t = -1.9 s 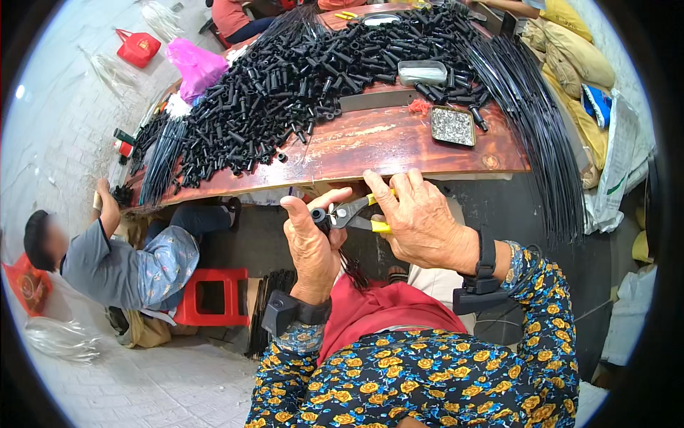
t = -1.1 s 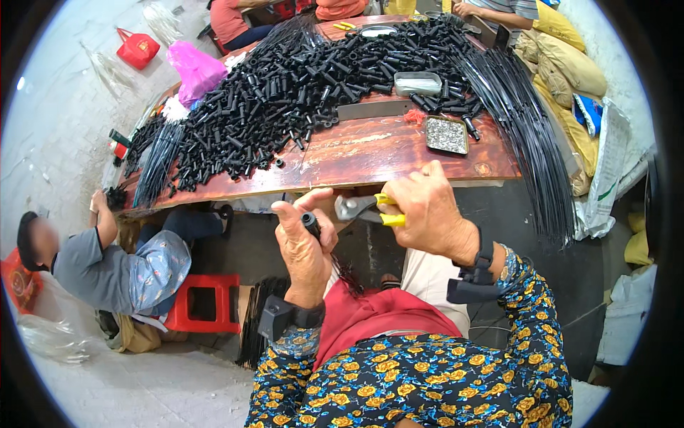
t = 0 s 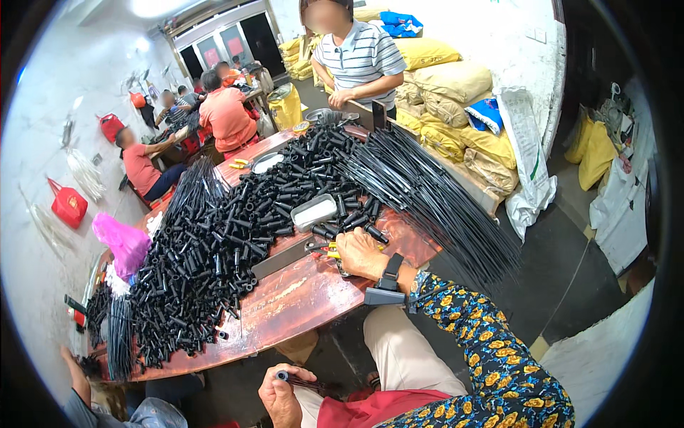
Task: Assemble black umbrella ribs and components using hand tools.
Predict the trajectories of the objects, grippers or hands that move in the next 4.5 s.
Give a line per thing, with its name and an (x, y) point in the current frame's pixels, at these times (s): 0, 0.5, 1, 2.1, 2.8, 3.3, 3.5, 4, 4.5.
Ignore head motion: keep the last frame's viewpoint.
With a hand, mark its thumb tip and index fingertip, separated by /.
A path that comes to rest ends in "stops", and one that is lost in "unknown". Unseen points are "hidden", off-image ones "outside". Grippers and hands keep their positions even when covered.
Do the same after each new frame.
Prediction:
yellow-handled pliers: (329, 249) (333, 247) (352, 269) (313, 362) (308, 373) (307, 378) (309, 370) (303, 380) (304, 375)
umbrella rib assembly with black runner: (301, 382) (305, 384) (304, 391) (305, 393) (299, 396) (299, 402) (301, 395) (297, 405) (300, 405)
left hand: (277, 381)/(296, 368) (283, 379)/(301, 368) (272, 388)/(299, 363) (280, 385)/(301, 357) (260, 390)/(300, 372) (263, 396)/(298, 378) (270, 386)/(299, 368) (263, 398)/(297, 380) (257, 401)/(295, 372)
right hand: (341, 254)/(346, 246) (343, 256)/(347, 248) (339, 302)/(334, 292) (308, 380)/(296, 369) (306, 390)/(296, 384) (299, 393)/(288, 388) (302, 385)/(293, 380) (300, 395)/(293, 391) (299, 397)/(293, 394)

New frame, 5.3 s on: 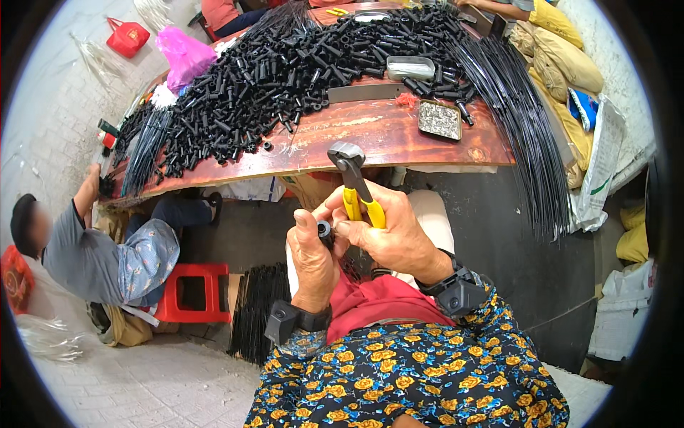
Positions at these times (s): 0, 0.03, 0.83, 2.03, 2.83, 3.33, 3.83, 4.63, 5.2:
yellow-handled pliers: (358, 193) (359, 191) (380, 216) (339, 228) (342, 222) (337, 231) (338, 233) (332, 223) (337, 219)
umbrella rib assembly with black runner: (330, 240) (330, 239) (337, 233) (307, 249) (311, 247) (306, 249) (308, 249) (300, 239) (296, 233)
left hand: (293, 212)/(343, 201) (293, 212)/(343, 201) (303, 210)/(335, 191) (260, 214)/(325, 207) (265, 211)/(330, 208) (260, 217)/(322, 208) (260, 217)/(328, 211) (244, 209)/(315, 197) (244, 205)/(308, 186)
right hand: (340, 224)/(333, 210) (340, 225)/(333, 210) (350, 235)/(346, 200) (368, 232)/(364, 218) (369, 219)/(353, 186) (371, 226)/(361, 206) (378, 228)/(379, 216) (361, 214)/(362, 204) (355, 208)/(359, 197)

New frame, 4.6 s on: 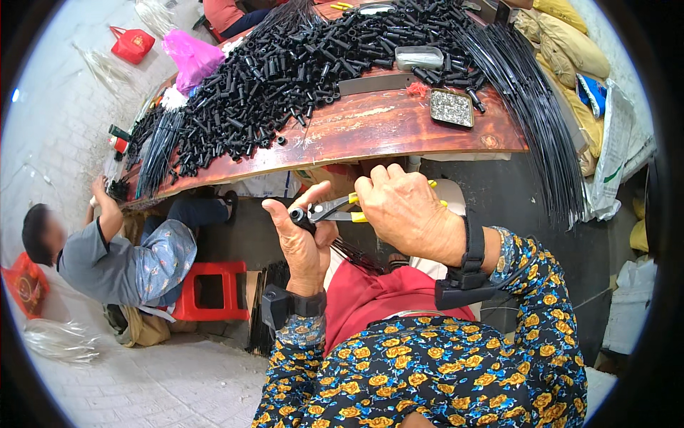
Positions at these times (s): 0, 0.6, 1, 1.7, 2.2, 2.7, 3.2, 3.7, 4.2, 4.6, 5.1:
yellow-handled pliers: (346, 209) (345, 202) (395, 116) stops
umbrella rib assembly with black runner: (315, 230) (311, 225) (133, 271) (275, 272) hidden hidden hidden hidden hidden hidden hidden
bundle of black umbrella ribs: hidden hidden hidden hidden (519, 97) (529, 102) (530, 103) (524, 98) (522, 103) (514, 88) (519, 49)
left hand: (258, 203)/(329, 188) (257, 198)/(321, 177) (82, 287)/(99, 242) (282, 269)/(287, 274) (260, 249)/(261, 245) (277, 233)/(275, 225) (200, 372)/(254, 355) (273, 390)/(331, 365) (287, 370)/(333, 346) (277, 370)/(323, 344) (314, 352)/(363, 319)
right hand: (375, 203)/(376, 193) (369, 198)/(373, 186) (396, 127)/(406, 124) (501, 132)/(505, 132) (511, 108)/(514, 107) (524, 108)/(524, 109) (524, 103)/(526, 104) (520, 96)/(521, 103) (515, 98)/(518, 111) (504, 84)/(510, 94) (510, 38)/(513, 47)

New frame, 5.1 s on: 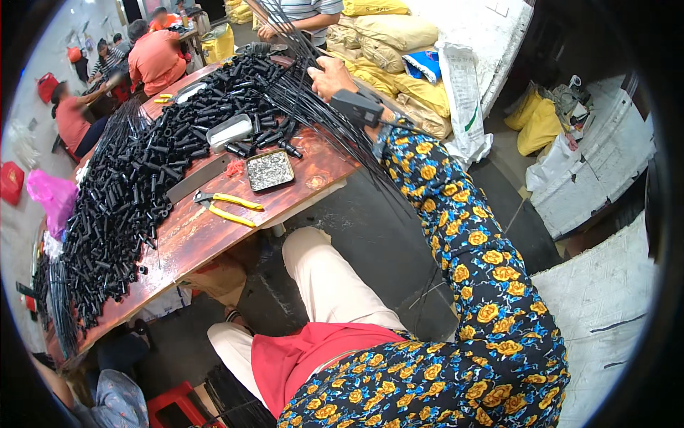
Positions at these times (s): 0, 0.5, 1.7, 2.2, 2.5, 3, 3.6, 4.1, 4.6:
bundle of black umbrella ribs: (323, 73) (307, 39) hidden hidden hidden (303, 44) (329, 42) (405, 35) (438, 64)
left hand: outside/(227, 425) outside/(228, 421) (379, 172)/(374, 148) (379, 184)/(378, 155) (366, 176)/(365, 148) (340, 173)/(341, 151) (352, 161)/(351, 157) (345, 154)/(346, 149) (284, 114)/(287, 112)
right hand: (310, 68)/(317, 74) (303, 35)/(308, 46) unknown

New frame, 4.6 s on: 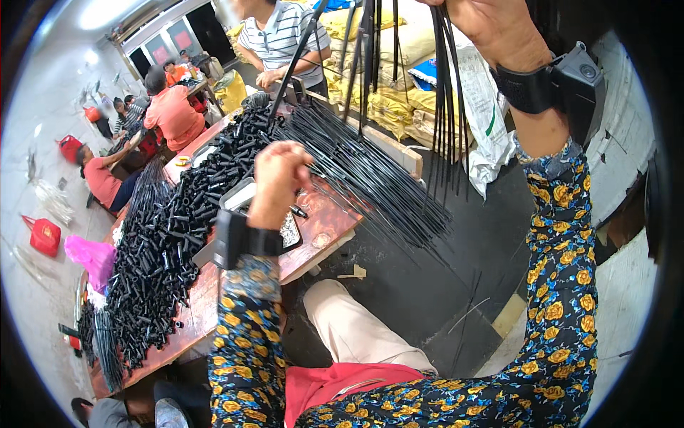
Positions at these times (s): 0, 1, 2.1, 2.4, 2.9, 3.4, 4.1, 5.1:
bundle of black umbrella ribs: (433, 37) (516, 188) (387, 103) (286, 101) (267, 182) (187, 322) (178, 329) (175, 323)
left hand: (299, 151)/(302, 149) (423, 295)/(425, 293) (444, 285)/(439, 263) (383, 329)/(387, 310) (253, 371)/(250, 355) (219, 375)/(240, 363) (157, 315)/(161, 279) (164, 317)/(170, 279)
right hand: outside (475, 73)/(473, 93) (371, 44)/(365, 62) (270, 73)/(273, 72) (251, 178)/(267, 189) (223, 338)/(225, 329) (236, 364)/(238, 361) (230, 361)/(239, 371)

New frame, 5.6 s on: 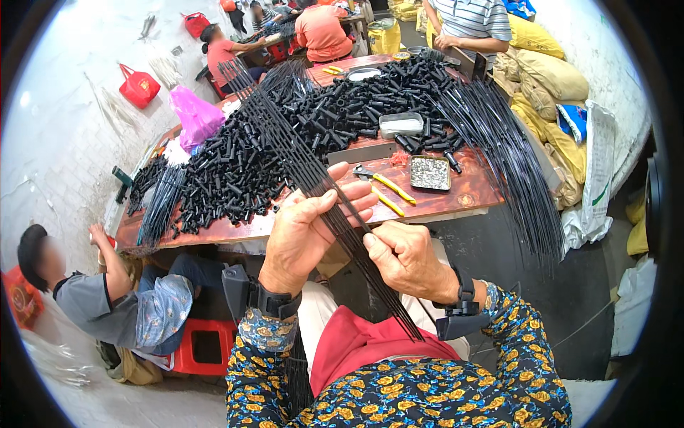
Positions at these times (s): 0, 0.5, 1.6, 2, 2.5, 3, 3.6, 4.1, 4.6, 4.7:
yellow-handled pliers: (383, 187) (383, 187) (383, 187) (393, 188) (412, 194) stops
bundle of black umbrella ribs: (329, 209) (330, 203) (310, 208) (295, 194) (328, 184) (342, 125) (343, 141) (350, 198) (342, 196) (345, 198)
left hand: (332, 191)/(344, 167) (337, 187)/(349, 165) (318, 189)/(332, 167) (290, 177)/(315, 163) (327, 143)/(348, 132) (339, 80)/(356, 78) (352, 125)/(363, 121) (373, 216)/(382, 210) (326, 212)/(322, 200) (331, 192)/(325, 174)
right hand: (367, 240)/(375, 250) (358, 239)/(364, 245) (367, 235)/(372, 238) (390, 206)/(403, 195) (350, 260)/(325, 257) (341, 169)/(337, 168) (357, 205)/(356, 207) (359, 263)/(361, 260) (365, 261)/(373, 263) (369, 264)/(379, 266)

